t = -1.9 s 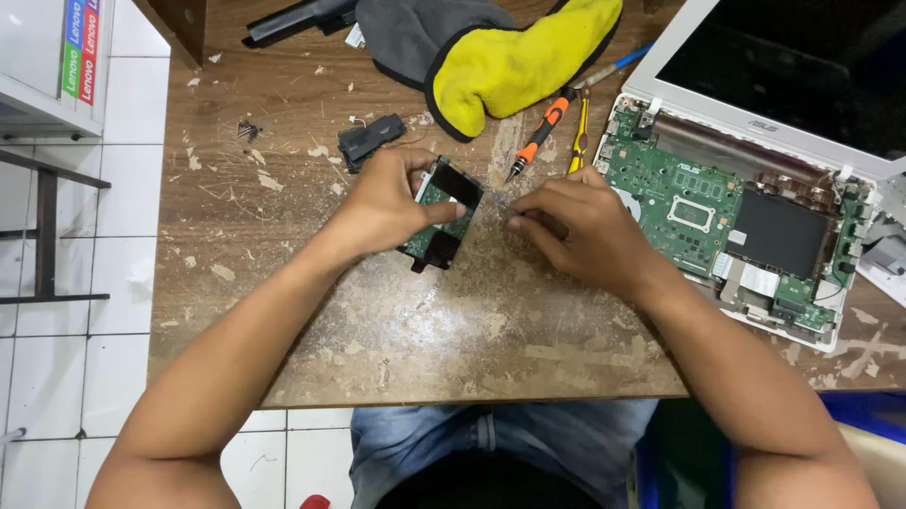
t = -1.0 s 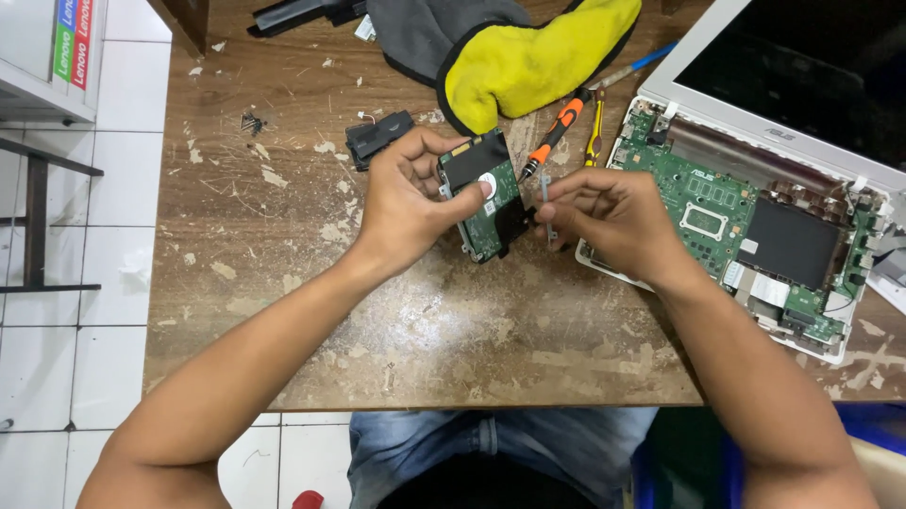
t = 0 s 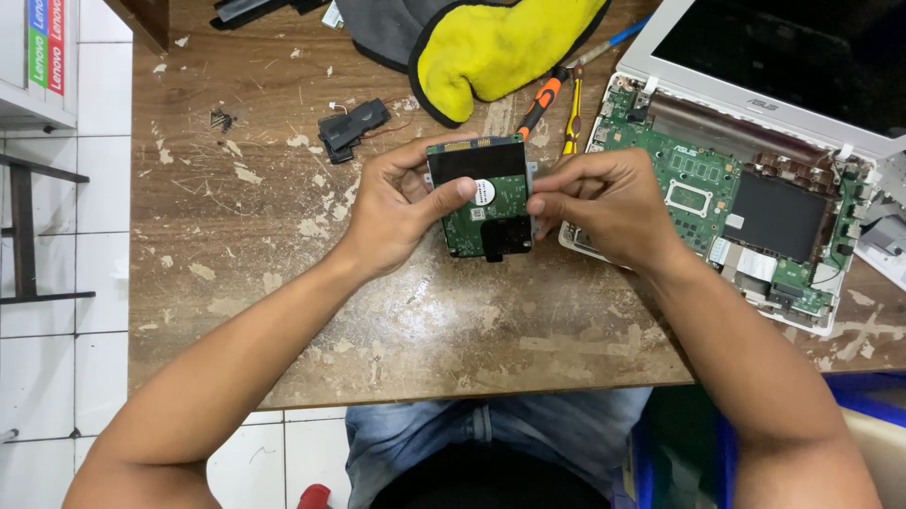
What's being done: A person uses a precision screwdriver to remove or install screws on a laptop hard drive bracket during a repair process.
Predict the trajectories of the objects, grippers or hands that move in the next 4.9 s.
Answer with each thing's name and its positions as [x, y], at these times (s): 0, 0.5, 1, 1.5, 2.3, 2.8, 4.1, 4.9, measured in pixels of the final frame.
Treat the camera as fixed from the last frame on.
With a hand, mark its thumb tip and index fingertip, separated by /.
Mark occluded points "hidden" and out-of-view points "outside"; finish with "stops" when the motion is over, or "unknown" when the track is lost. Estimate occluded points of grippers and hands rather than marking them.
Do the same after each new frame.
laptop hard drive with green circuit board: [481, 197] [481, 195] [477, 196] [477, 195] [461, 204] [456, 215] [455, 228] [445, 208]
thin metal drive bracket: [532, 198] [529, 200] [526, 197] [525, 195] [507, 204] [492, 227] [486, 240] [467, 215]
orange and black precision screwdriver: [537, 110] [537, 110] [537, 110] [537, 110] [537, 110] [537, 110] [537, 110] [556, 152]
left hand: [475, 183]/[467, 130] [466, 171]/[468, 131] [467, 177]/[456, 136] [472, 179]/[460, 134] [481, 193]/[460, 161] [495, 216]/[447, 172] [490, 229]/[453, 193] [472, 199]/[444, 175]
right hand: [530, 206]/[533, 191] [524, 212]/[531, 198] [521, 200]/[526, 186] [520, 196]/[525, 187] [495, 213]/[506, 200] [482, 241]/[491, 226] [486, 245]/[494, 231] [540, 155]/[548, 140]

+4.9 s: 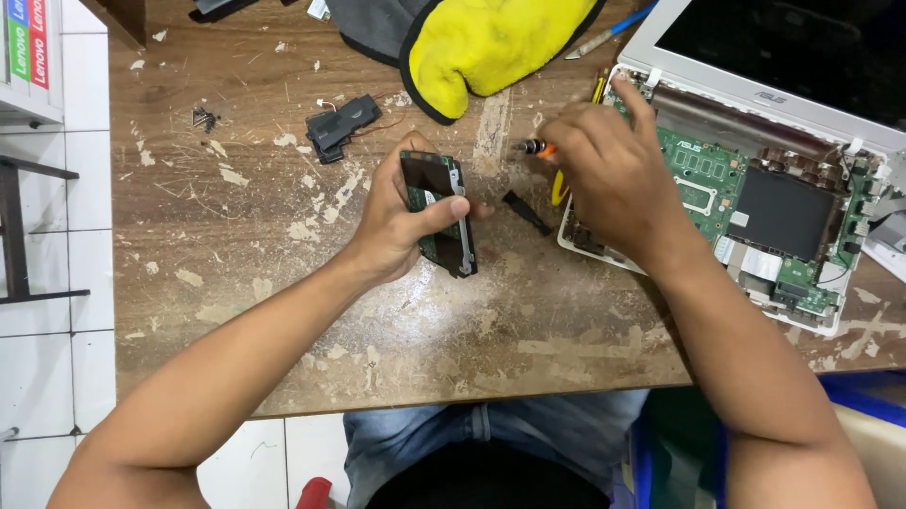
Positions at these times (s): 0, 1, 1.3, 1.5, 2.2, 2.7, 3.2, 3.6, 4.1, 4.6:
laptop hard drive with green circuit board: [439, 212] [440, 208] [440, 208] [438, 211] [443, 226] [450, 232] [461, 244] [456, 237] [423, 244] [428, 245]
thin metal drive bracket: [462, 219] [463, 218] [462, 218] [464, 223] [462, 248] [472, 260] [485, 276] [479, 269] [421, 257] [429, 259]
orange and black precision screwdriver: [555, 151] [568, 205] [559, 210] [570, 200] [573, 183] [575, 178] [568, 185] [578, 182] [580, 193] [581, 197]
left hand: [466, 202]/[437, 177] [466, 199]/[432, 176] [465, 198]/[437, 172] [465, 203]/[438, 177] [477, 246]/[495, 160] [481, 266]/[495, 161] [499, 284]/[508, 154] [496, 274]/[505, 155] [423, 251]/[490, 183] [431, 255]/[502, 187]
right hand: [538, 154]/[546, 137] [551, 203]/[547, 194] [541, 218]/[539, 205] [548, 211]/[549, 195] [556, 183]/[547, 174] [566, 175]/[552, 163] [558, 182]/[545, 173] [564, 181]/[555, 170] [551, 195]/[542, 188] [554, 200]/[546, 193]

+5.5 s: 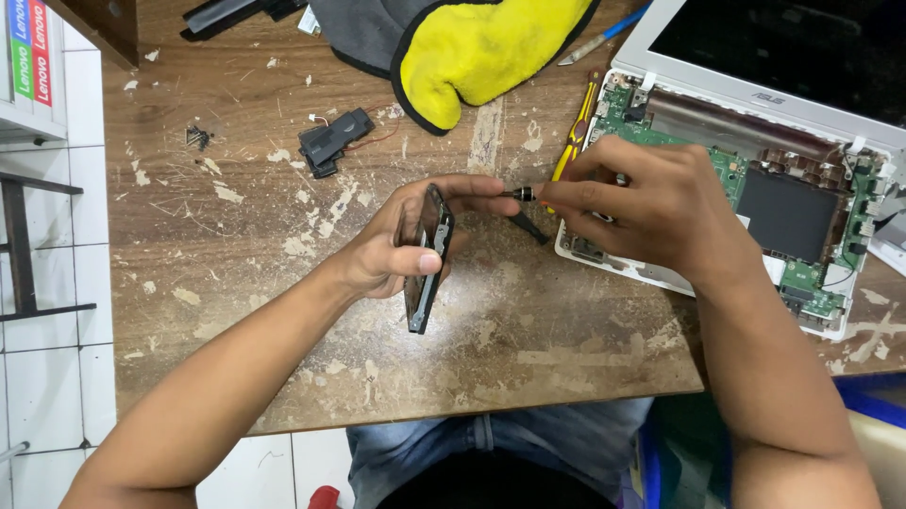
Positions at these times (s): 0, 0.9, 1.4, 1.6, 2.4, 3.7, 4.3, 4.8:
laptop hard drive with green circuit board: [426, 257] [428, 258] [428, 255] [430, 256] [427, 250] [418, 211] [411, 213] [428, 217]
thin metal drive bracket: [430, 271] [434, 274] [434, 269] [434, 269] [433, 262] [452, 220] [438, 221] [458, 228]
left hand: [442, 260]/[504, 190] [445, 265]/[500, 196] [445, 259]/[497, 191] [445, 260]/[498, 192] [440, 255]/[496, 182] [454, 202]/[421, 162] [439, 204]/[419, 163] [457, 215]/[433, 173]
right hand: [554, 195]/[546, 198] [550, 195]/[548, 201] [549, 206]/[539, 197] [552, 205]/[544, 199] [540, 201]/[526, 191] [557, 199]/[554, 185] [545, 210]/[540, 209] [557, 204]/[559, 199]

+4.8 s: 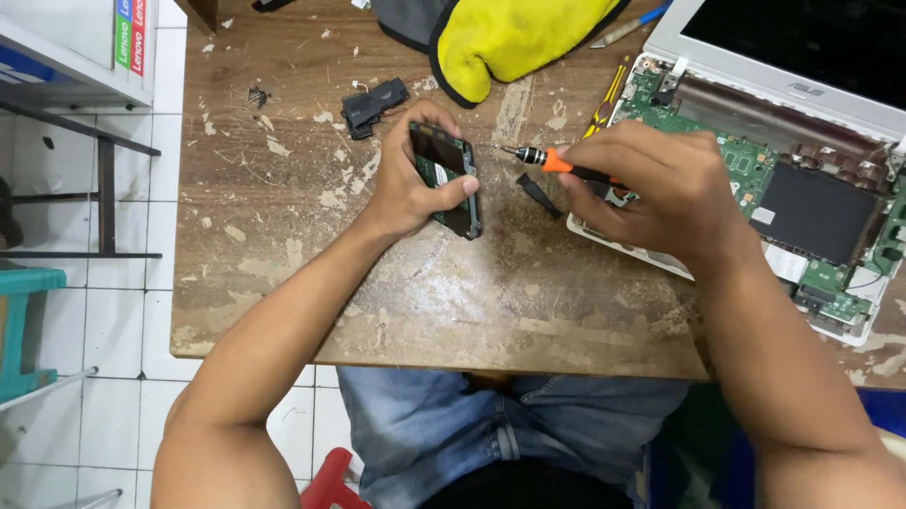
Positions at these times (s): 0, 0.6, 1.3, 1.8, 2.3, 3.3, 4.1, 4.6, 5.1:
orange and black precision screwdriver: [578, 170] [576, 183] [575, 180] [579, 180] [561, 179] [549, 170] [550, 177] stops
left hand: [473, 178]/[456, 138] [480, 173]/[454, 132] [480, 169]/[421, 104] [488, 190]/[403, 108] [477, 188]/[434, 133] [476, 190]/[434, 136] [474, 186]/[436, 138] [475, 188]/[439, 146] [481, 193]/[442, 147]
right hand: [563, 170]/[564, 164] [567, 184]/[568, 176] [561, 191]/[567, 179] [567, 190]/[576, 179] [555, 190]/[552, 185] [544, 181]/[537, 181] [548, 186]/[533, 170] [540, 194]/[542, 183] [538, 194]/[546, 179]

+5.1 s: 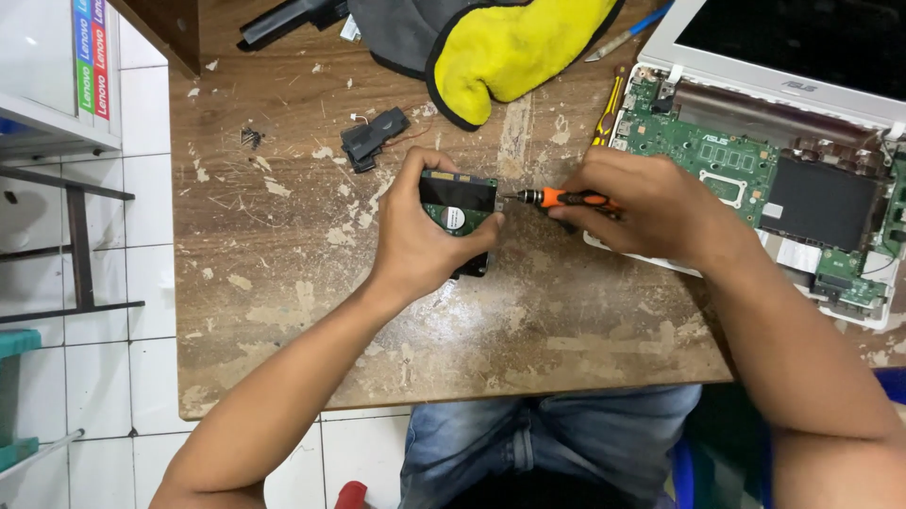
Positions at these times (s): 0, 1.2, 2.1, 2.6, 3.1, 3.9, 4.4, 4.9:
orange and black precision screwdriver: [569, 199] [572, 185] [581, 177] [579, 177] [576, 179] [572, 197] stops
left hand: [499, 217]/[455, 174] [478, 208]/[464, 162] [477, 205]/[496, 151] [474, 202]/[497, 155] [470, 191]/[505, 192] [476, 215]/[501, 183] [485, 222]/[507, 177] [490, 238]/[511, 179]
right hand: [555, 212]/[562, 197] [563, 196]/[557, 182] [568, 196]/[569, 176] [567, 194]/[567, 174] [567, 197]/[566, 176] [559, 198]/[555, 187] [556, 193]/[553, 185] [555, 207]/[545, 185]

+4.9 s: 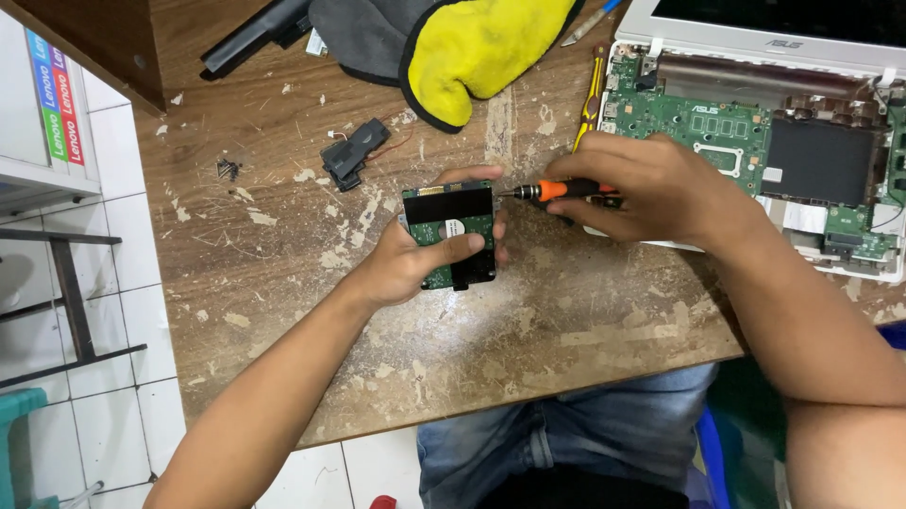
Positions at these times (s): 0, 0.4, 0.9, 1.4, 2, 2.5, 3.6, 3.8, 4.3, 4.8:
orange and black precision screwdriver: [571, 188] [565, 191] [565, 197] [563, 196] [563, 194] [570, 200] [557, 198] [559, 200] [556, 193] [558, 203]
left hand: [492, 247]/[505, 182] [490, 250]/[500, 194] [485, 244]/[493, 201] [482, 237]/[491, 199] [484, 243]/[496, 204] [487, 248]/[504, 210] [486, 246]/[498, 214] [487, 247]/[500, 219] [480, 230]/[490, 204] [497, 247]/[512, 216]
right hand: [554, 204]/[541, 183] [558, 190]/[550, 188] [559, 199]/[562, 201] [552, 206]/[557, 198] [550, 203]/[549, 195] [549, 214]/[542, 196] [552, 208]/[527, 187] [545, 207]/[516, 191] [541, 204]/[528, 180] [545, 218]/[527, 204]

